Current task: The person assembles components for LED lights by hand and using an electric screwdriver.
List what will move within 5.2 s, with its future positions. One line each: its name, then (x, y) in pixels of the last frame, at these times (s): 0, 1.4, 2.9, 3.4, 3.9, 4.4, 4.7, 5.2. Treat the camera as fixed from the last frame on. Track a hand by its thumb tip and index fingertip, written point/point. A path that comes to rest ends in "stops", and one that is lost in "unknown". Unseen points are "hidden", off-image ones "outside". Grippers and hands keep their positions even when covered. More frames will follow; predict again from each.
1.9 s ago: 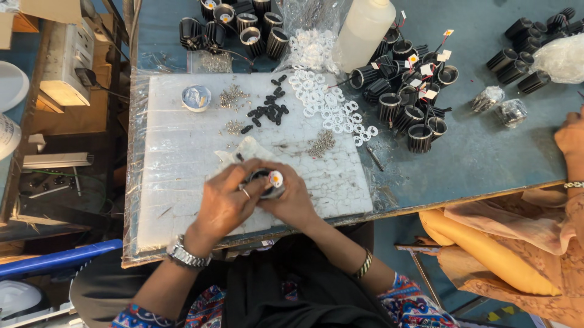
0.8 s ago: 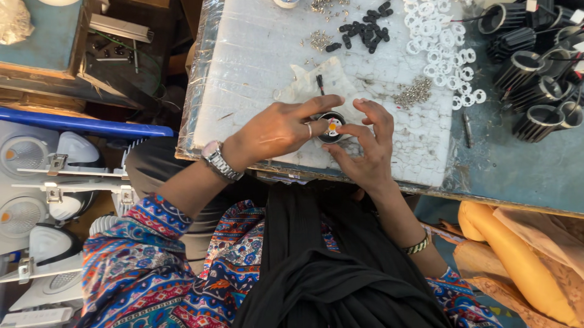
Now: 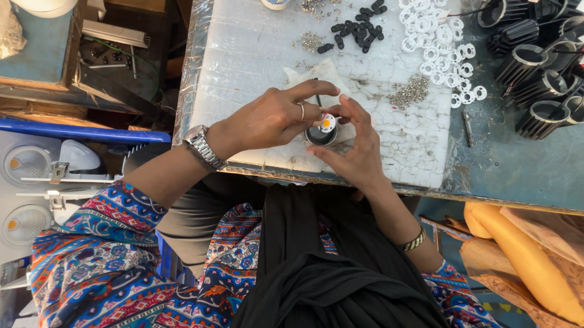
black ribbed LED housing with chip and wire: (321, 130) hidden (343, 152) (349, 152) (324, 127) (318, 129) (314, 127) (313, 129)
left hand: (310, 125)/(317, 119) (319, 122)/(306, 118) (303, 131)/(320, 120) (280, 116)/(298, 101) (276, 92)/(283, 89) (305, 152)/(311, 132) (301, 157)/(305, 131) (299, 153)/(303, 127)
right hand: (309, 152)/(343, 97) (321, 144)/(335, 126) (329, 169)/(350, 155) (334, 170)/(355, 153) (315, 149)/(327, 134) (310, 151)/(323, 136) (310, 151)/(322, 134) (310, 146)/(328, 115)

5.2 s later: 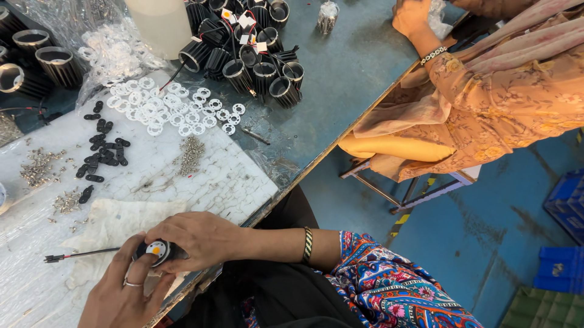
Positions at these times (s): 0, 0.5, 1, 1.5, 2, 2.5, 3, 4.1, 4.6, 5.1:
left hand: (170, 275)/(153, 254) (177, 266)/(164, 245) (185, 267)/(171, 248) (179, 271)/(165, 255) (175, 276)/(164, 261) (184, 267)/(165, 253) (181, 268)/(169, 261) (168, 263)/(158, 250) (168, 264)/(160, 253) (181, 254)/(162, 249)
right hand: (160, 271)/(150, 238) (171, 262)/(163, 225) (183, 260)/(176, 219) (186, 263)/(180, 229) (186, 258)/(175, 239) (183, 261)/(169, 239) (183, 263)/(164, 248) unknown

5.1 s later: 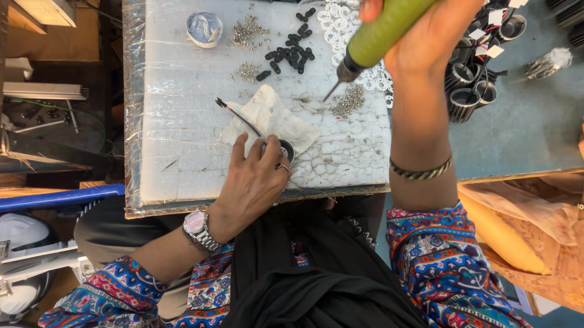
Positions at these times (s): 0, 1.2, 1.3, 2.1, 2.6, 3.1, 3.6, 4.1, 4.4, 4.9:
green electric screwdriver: (383, 32) (525, 23) (528, 21) (542, 40) (484, 42) (457, 43) (462, 60) (391, 102) (385, 96) (377, 96)
small silver screw: hidden hidden hidden hidden hidden hidden (296, 132) (284, 158) stops
left hand: (289, 173)/(278, 158) (364, 229)/(327, 226) (420, 273)/(395, 294) (339, 79)/(347, 76) (338, 101)/(343, 101) (340, 104)/(340, 102) (297, 139)/(300, 128) (287, 164)/(275, 162) (286, 164)/(275, 160) (287, 162)/(279, 157)
right hand: outside outside/(496, 18) (582, 36)/(491, 19) outside/(517, 19) (581, 41)/(471, 32) (583, 5)/(477, 9) (583, 28)/(484, 40) (516, 107)/(433, 76) (513, 107)/(424, 72) (499, 107)/(412, 71)

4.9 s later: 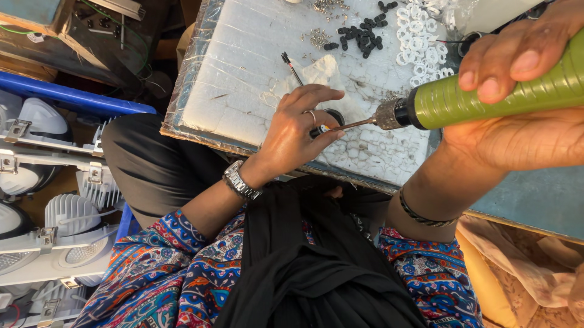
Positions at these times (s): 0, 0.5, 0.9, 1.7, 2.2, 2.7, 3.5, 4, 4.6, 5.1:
black ribbed LED housing with chip and wire: (329, 122) (330, 128) (331, 128) (331, 129) (338, 137) (342, 133) (344, 117) stops
green electric screwdriver: (484, 95) (479, 96) (479, 95) (465, 71) (516, 79) (515, 81) (533, 67) (553, 96) (512, 124) (500, 116)
left hand: (339, 137)/(334, 129) (319, 155)/(324, 128) (324, 151)/(325, 131) (324, 153)/(325, 139) (326, 156)/(350, 125) (331, 151)/(353, 120) (347, 103)/(352, 94) (382, 97)/(369, 91) (358, 136)/(344, 127) (359, 136)/(343, 127)
right hand: outside/(535, 80) outside/(517, 73) outside/(507, 64) (580, 116)/(464, 41) outside/(554, 56) outside/(551, 61) outside outside outside outside/(578, 107)

